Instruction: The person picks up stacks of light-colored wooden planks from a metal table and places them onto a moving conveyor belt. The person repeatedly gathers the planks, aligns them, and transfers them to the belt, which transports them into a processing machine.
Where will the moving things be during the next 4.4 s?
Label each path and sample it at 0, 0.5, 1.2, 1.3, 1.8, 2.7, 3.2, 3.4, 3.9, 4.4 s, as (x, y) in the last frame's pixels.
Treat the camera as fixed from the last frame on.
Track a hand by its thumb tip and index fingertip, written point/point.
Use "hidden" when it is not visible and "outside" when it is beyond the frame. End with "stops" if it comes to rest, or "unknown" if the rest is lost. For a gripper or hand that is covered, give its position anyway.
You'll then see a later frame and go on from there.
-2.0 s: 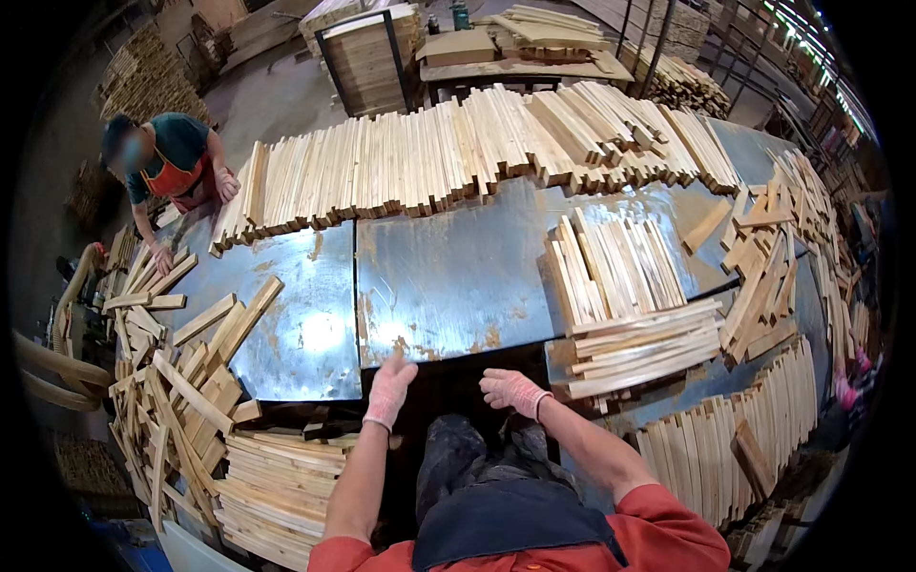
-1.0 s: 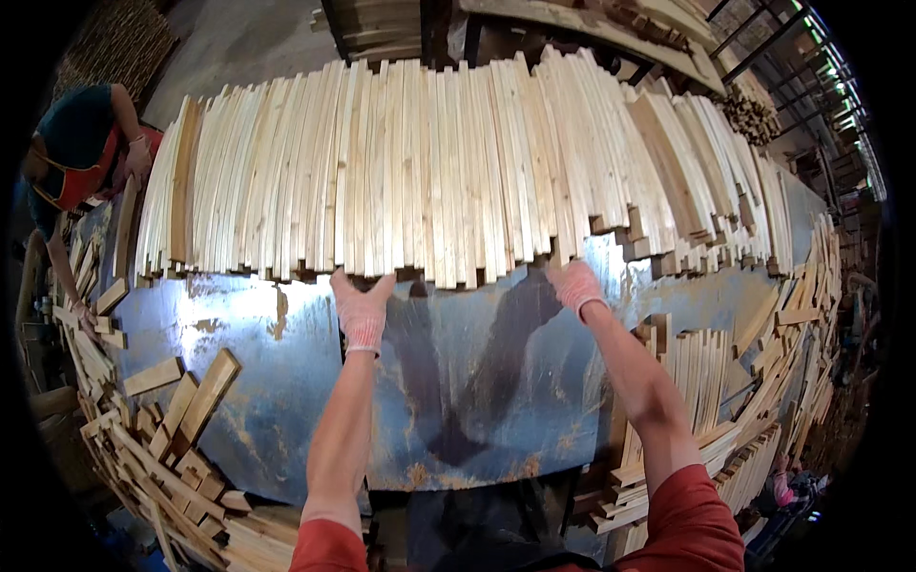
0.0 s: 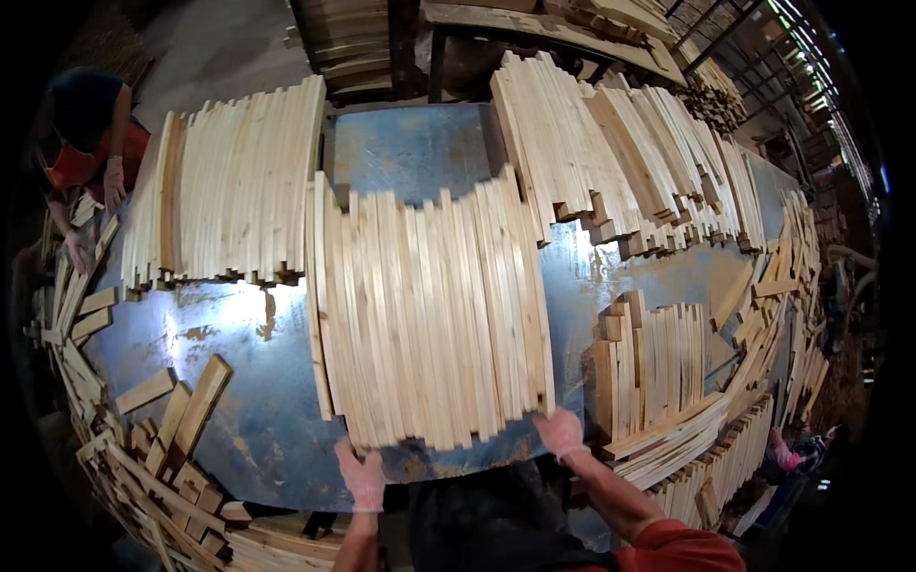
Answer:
wide bundle of pale wooden planks: (429, 317) (434, 378) (439, 375) (441, 379) (455, 419) (436, 451) outside outside outside outside
left hand: (371, 450)/(354, 438) (317, 416)/(296, 403) (328, 361)/(304, 340) (330, 365)/(314, 347) (359, 441)/(354, 426) (371, 531)/(353, 495) outside outside outside outside
right hand: (536, 415)/(544, 418) (549, 412)/(553, 403) (544, 356)/(551, 336) (546, 360)/(554, 337) (547, 388)/(545, 368) (573, 386)/(569, 382) (490, 559)/(459, 535) outside outside outside

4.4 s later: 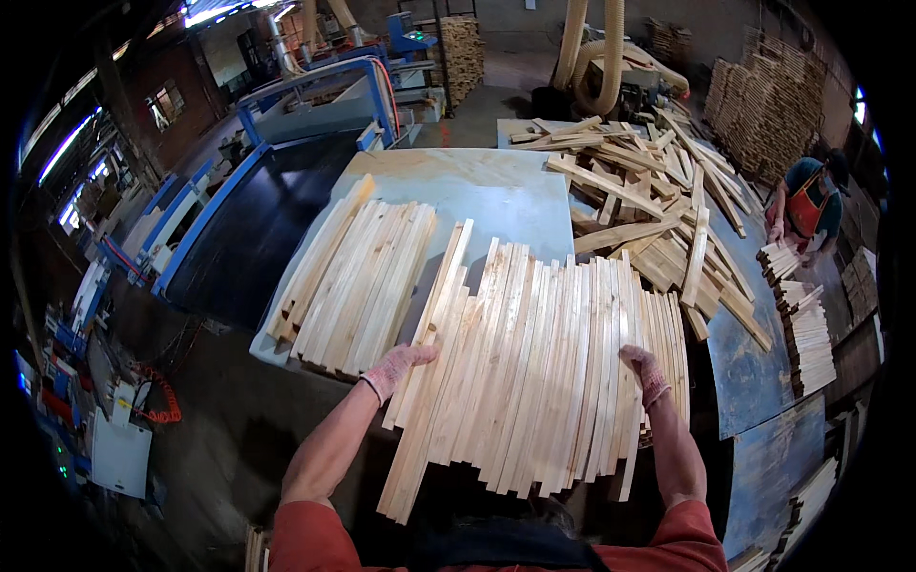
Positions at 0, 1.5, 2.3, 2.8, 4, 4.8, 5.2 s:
wide bundle of pale wooden planks: (522, 368) (352, 294) (301, 287) (285, 281) (292, 263) (303, 182) (303, 182)
small bundle of pale wooden planks: (353, 279) (247, 262) (213, 251) (211, 244) (212, 249) (212, 249) hidden
left hand: (432, 352)/(436, 355) (227, 259)/(215, 254) (194, 254)/(183, 252) (185, 266)/(188, 258) (163, 263)/(152, 253) (224, 399)/(240, 402) (272, 426)/(286, 424)
right hand: (630, 349)/(622, 348) (411, 259)/(409, 263) (299, 234)/(305, 238) (289, 240)/(305, 247) (306, 249)/(322, 249) (260, 380)/(272, 373) (331, 496)/(331, 497)

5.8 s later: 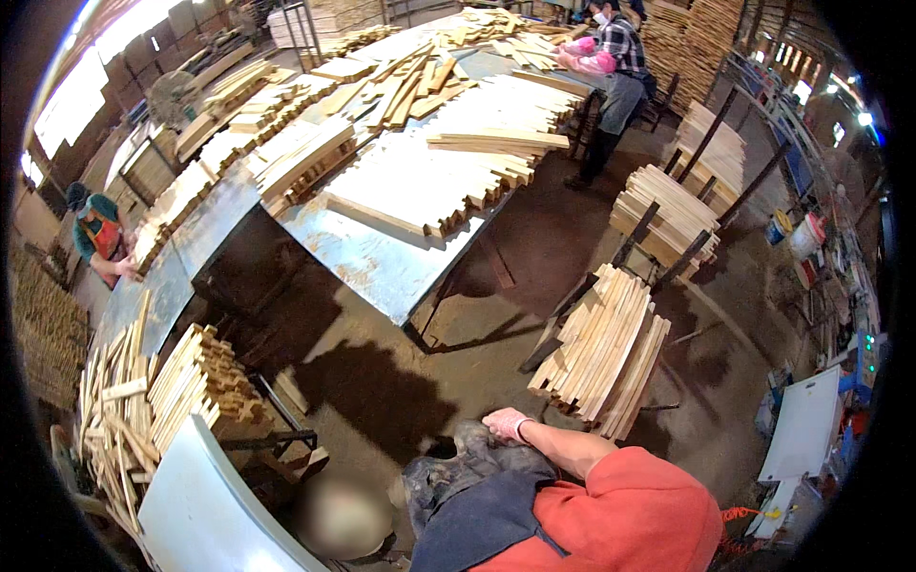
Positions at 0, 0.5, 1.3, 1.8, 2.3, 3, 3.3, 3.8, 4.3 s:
medium bundle of pale wooden planks: (408, 187) (408, 187) (408, 187) (402, 194) (395, 197) (388, 232) (335, 259) (252, 491) outside
left hand: (390, 519)/(399, 525) (338, 433)/(351, 439) (363, 262)/(349, 266) (349, 257)/(337, 262) (345, 240)/(337, 249) (352, 269)/(354, 275) (312, 314)/(306, 315) (287, 567)/(278, 557) outside
right hand: (479, 431)/(487, 433) (483, 363)/(484, 357) (533, 177)/(548, 178) (488, 214)/(494, 215) (444, 175)/(450, 174) (447, 208)/(447, 213) (398, 205)/(397, 209) (242, 398)/(240, 402) (242, 553)/(245, 552)

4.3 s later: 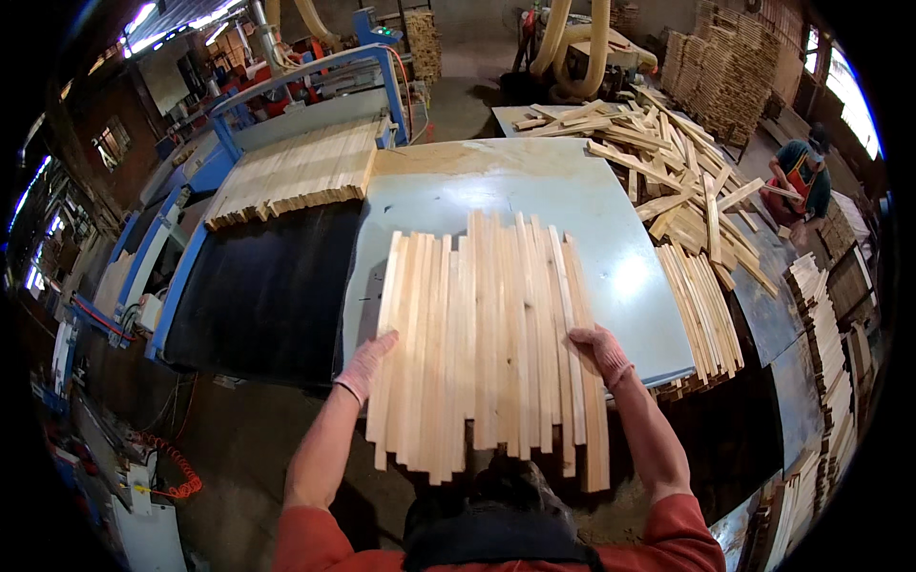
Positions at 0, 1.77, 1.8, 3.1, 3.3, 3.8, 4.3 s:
medium bundle of pale wooden planks: (487, 347) (445, 281) stops
left hand: (393, 336)/(401, 337) (323, 428)/(338, 437) (328, 437)/(342, 446) (394, 518)/(404, 523) (396, 522)/(407, 525) (390, 510)/(399, 516) (400, 475)/(405, 482)
right hand: (574, 332)/(570, 328) (599, 311)/(596, 302) (600, 309)/(597, 301) (615, 292)/(603, 297) (602, 292)/(593, 294) (617, 350)/(610, 356) (569, 525)/(571, 528)

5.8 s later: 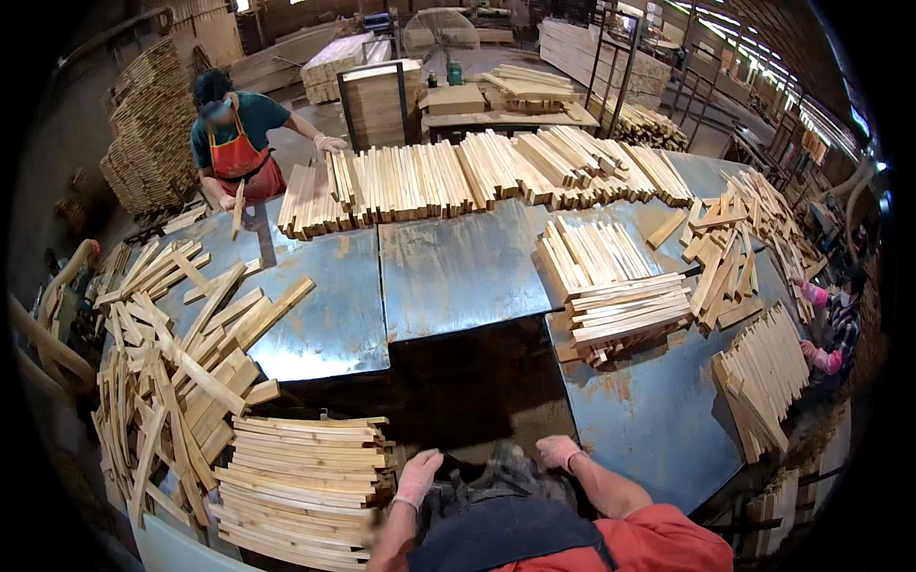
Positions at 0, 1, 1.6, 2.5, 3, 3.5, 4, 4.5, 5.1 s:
wide, even bundle of pale wooden planks: (411, 180) (411, 180) (411, 180) (411, 180) (411, 180) (411, 180) (424, 184) (435, 239) (445, 263)
left hand: (440, 457)/(436, 452) (406, 292)/(403, 301) (413, 270)/(414, 278) (413, 270)/(412, 279) (386, 240)/(376, 246) (374, 231)/(370, 240) (375, 236)/(369, 237) (377, 330)/(370, 330) (364, 303)/(358, 303)
right hand: (542, 453)/(544, 455) (483, 218)/(503, 217) (486, 212)/(501, 217) (483, 205)/(497, 207) (486, 202)/(497, 196) (479, 197)/(493, 188) (480, 200)/(497, 191) (509, 275)/(526, 271) (525, 269)/(537, 265)

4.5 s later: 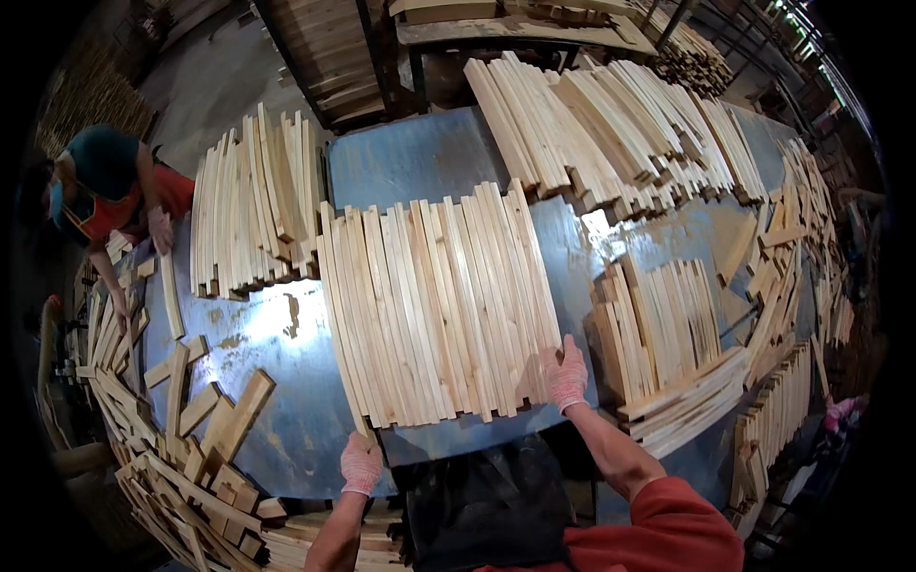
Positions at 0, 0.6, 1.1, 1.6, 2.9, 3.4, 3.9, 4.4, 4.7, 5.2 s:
wide, even bundle of pale wooden planks: (437, 307) (454, 344) (459, 356) (473, 419) outside outside outside outside outside outside
left hand: (374, 444)/(366, 443) (349, 412)/(340, 402) (348, 373)/(345, 359) (386, 448)/(382, 427) outside outside outside outside outside unknown
right hand: (547, 352)/(570, 337) (571, 344)/(586, 326) (565, 344)/(572, 324) (576, 413)/(567, 399) outside/(369, 565) outside outside outside outside outside

